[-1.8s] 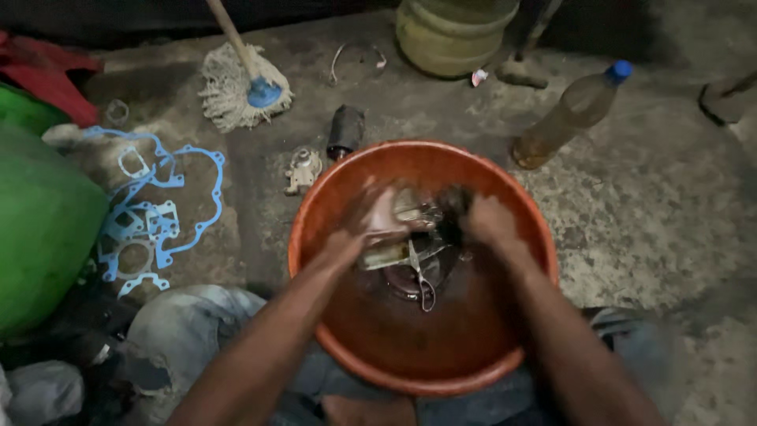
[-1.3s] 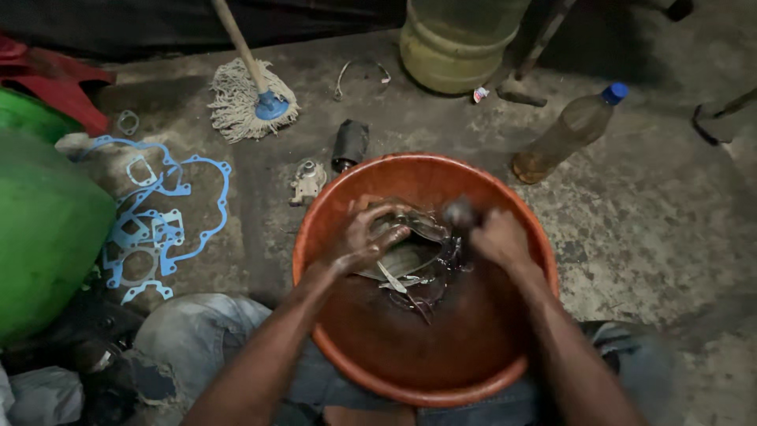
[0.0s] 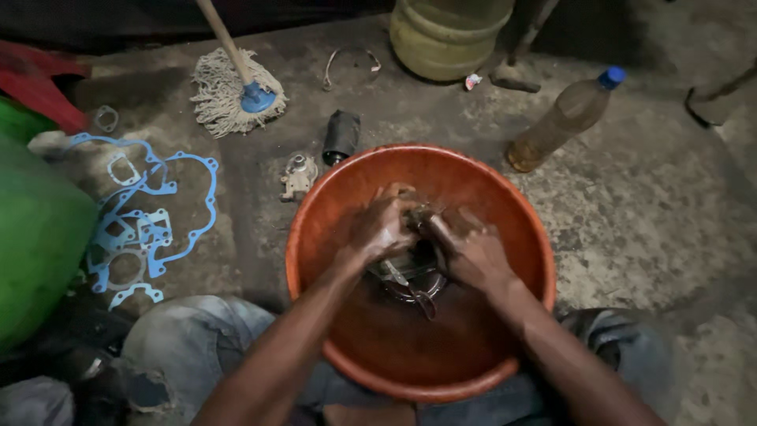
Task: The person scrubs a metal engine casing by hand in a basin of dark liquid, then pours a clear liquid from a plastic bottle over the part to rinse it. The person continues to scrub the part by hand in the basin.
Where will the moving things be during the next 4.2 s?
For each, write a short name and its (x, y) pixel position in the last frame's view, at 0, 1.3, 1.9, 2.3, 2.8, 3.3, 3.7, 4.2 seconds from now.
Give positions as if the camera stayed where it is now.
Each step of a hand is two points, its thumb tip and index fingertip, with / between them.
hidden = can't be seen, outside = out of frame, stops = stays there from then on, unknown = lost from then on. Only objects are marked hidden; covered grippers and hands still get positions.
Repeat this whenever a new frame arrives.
metal engine casing: (410, 248) (409, 247) (407, 244) (411, 248) (409, 245) (409, 248) (417, 234) (403, 261)
dark scrubbing pad: (423, 220) (427, 216) (436, 221) (456, 220) (451, 212) (457, 204) (454, 230) (435, 222)
left hand: (413, 237)/(420, 205) (409, 222)/(421, 200) (407, 224)/(408, 196) (411, 237)/(404, 212) (390, 251)/(383, 219) (410, 240)/(409, 202) (381, 249)/(395, 227) (374, 300)/(381, 226)
right hand: (440, 249)/(429, 219) (440, 260)/(436, 220) (445, 253)/(445, 211) (452, 225)/(460, 215) (461, 224)/(465, 212) (462, 207)/(468, 202) (455, 236)/(455, 229) (451, 239)/(448, 226)

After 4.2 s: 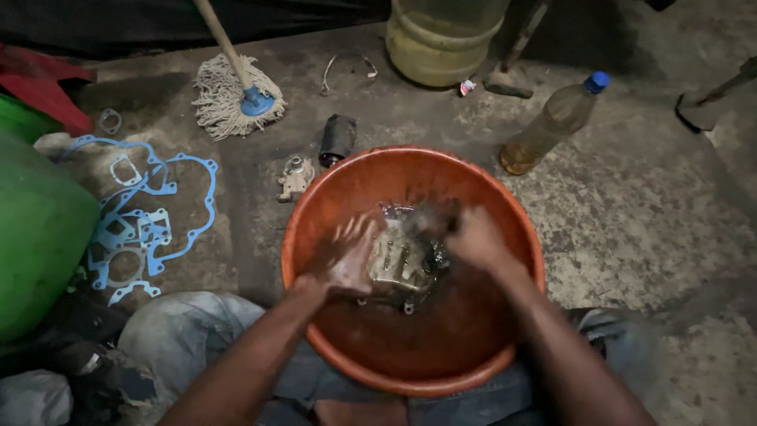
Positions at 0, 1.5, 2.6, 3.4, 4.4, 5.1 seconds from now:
metal engine casing: (400, 258) (402, 251) (413, 255) (410, 255) (419, 244) (417, 264)
clear plastic bottle with blue cap: (551, 124) (551, 124) (551, 124) (551, 124) (557, 119) (563, 142)
dark scrubbing pad: (432, 220) (428, 266) (458, 253) (450, 237) hidden hidden
left hand: (371, 296)/(378, 224) (388, 283)/(391, 209) (403, 292)/(398, 209) (395, 283)/(396, 209) (402, 280)/(391, 199) (403, 227)/(412, 219)
right hand: (447, 237)/(444, 225) (414, 260)/(421, 250) (474, 266)/(471, 247) (451, 245)/(452, 230) (580, 138)/(535, 139) (555, 140)/(556, 129)

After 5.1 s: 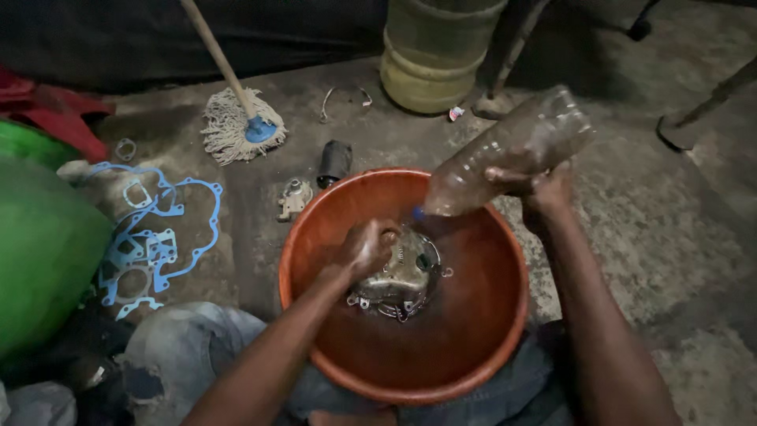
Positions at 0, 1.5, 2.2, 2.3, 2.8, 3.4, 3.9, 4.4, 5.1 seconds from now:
left hand: (388, 242)/(397, 235) (402, 222)/(397, 220) (379, 197)/(399, 212) (375, 194)/(395, 214) (328, 199)/(364, 190) (343, 214)/(375, 192) (422, 224)/(413, 222) (420, 270)/(427, 240) (399, 213)/(402, 220)
right hand: (518, 155)/(521, 145) (522, 157)/(522, 147) (540, 153)/(524, 144) (535, 150)/(522, 143) (518, 163)/(525, 146) (549, 151)/(540, 144) (520, 161)/(536, 141) (512, 158)/(524, 147) (510, 163)/(526, 143)

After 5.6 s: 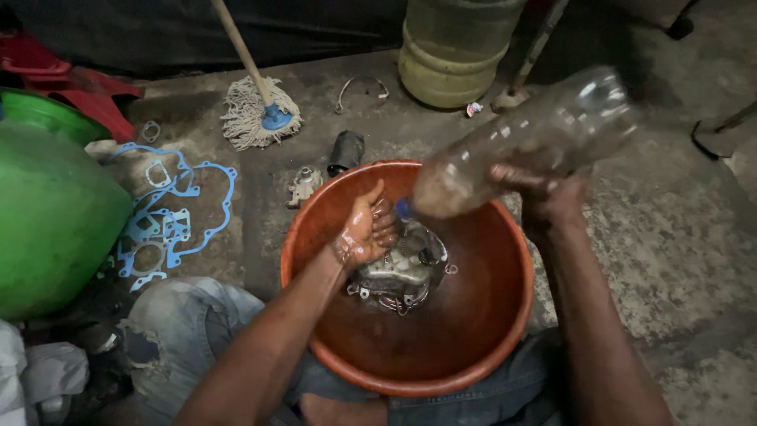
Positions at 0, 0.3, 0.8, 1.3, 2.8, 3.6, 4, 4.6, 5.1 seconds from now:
clear plastic bottle with blue cap: (523, 144) (515, 150) (492, 156) (494, 165) (460, 175) (452, 190) (480, 179) (498, 165) (508, 165)
left hand: (378, 181)/(369, 216) (379, 187)/(380, 205) (368, 175)/(388, 189) (345, 211)/(350, 199) (363, 235)/(365, 231) (358, 226)/(354, 233) (365, 235)/(364, 235) (400, 263)/(388, 211) (413, 250)/(398, 209)
right hand: (535, 145)/(542, 134) (540, 149)/(533, 141) (502, 162)/(510, 142) (505, 180)/(510, 157) (477, 193)/(482, 171) (463, 208)/(468, 176) (489, 194)/(495, 165) (501, 176)/(517, 152) (526, 176)/(535, 150)

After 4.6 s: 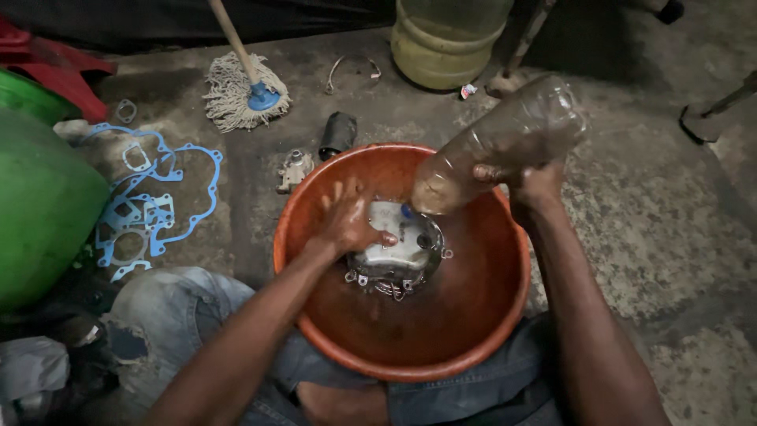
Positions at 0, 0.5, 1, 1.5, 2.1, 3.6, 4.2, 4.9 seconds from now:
metal engine casing: (394, 243) (395, 245) (398, 244) (399, 247) (397, 244) (406, 223) (405, 216) (407, 217)
clear plastic bottle with blue cap: (499, 146) (508, 146) (510, 148) (541, 142) (546, 140) (554, 132) (564, 129) (534, 143)
left hand: (395, 247)/(382, 193) (409, 233)/(393, 190) (401, 219)/(387, 196) (429, 242)/(431, 222) (430, 250)/(430, 238) (386, 204)/(387, 213) (382, 201)/(381, 205) (389, 201)/(381, 199)
right hand: (502, 157)/(520, 131) (526, 157)/(536, 129) (524, 155)/(530, 133) (559, 139)/(560, 127) (564, 134)/(562, 128) (590, 123)/(565, 123) (591, 112)/(571, 119) (551, 129)/(535, 140)

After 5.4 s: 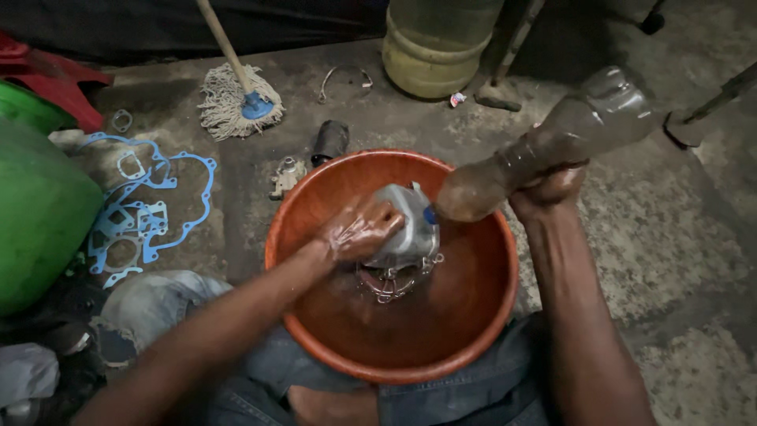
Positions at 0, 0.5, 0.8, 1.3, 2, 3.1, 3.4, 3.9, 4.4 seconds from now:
metal engine casing: (403, 227) (403, 220) (386, 216) (387, 215) (387, 212) (390, 210) (384, 199) (381, 188) (382, 176)
clear plastic bottle with blue cap: (542, 147) (571, 134) (593, 116) (594, 121) (558, 143) (552, 139) (548, 143) (556, 145) (573, 149)
left hand: (381, 233)/(399, 212) (375, 192)/(383, 174) (351, 203)/(360, 175) (346, 195)/(359, 170) (349, 193)/(348, 170) (343, 187)/(340, 194) (335, 191)/(338, 198) (349, 195)/(364, 197) (381, 192)/(395, 191)
right hand: (558, 133)/(540, 147) (609, 121)/(581, 125) (627, 103)/(597, 113) (636, 107)/(596, 117) (603, 119)/(570, 134) (579, 123)/(551, 133) (571, 130)/(544, 140) (572, 145)/(554, 146) (620, 128)/(579, 130)

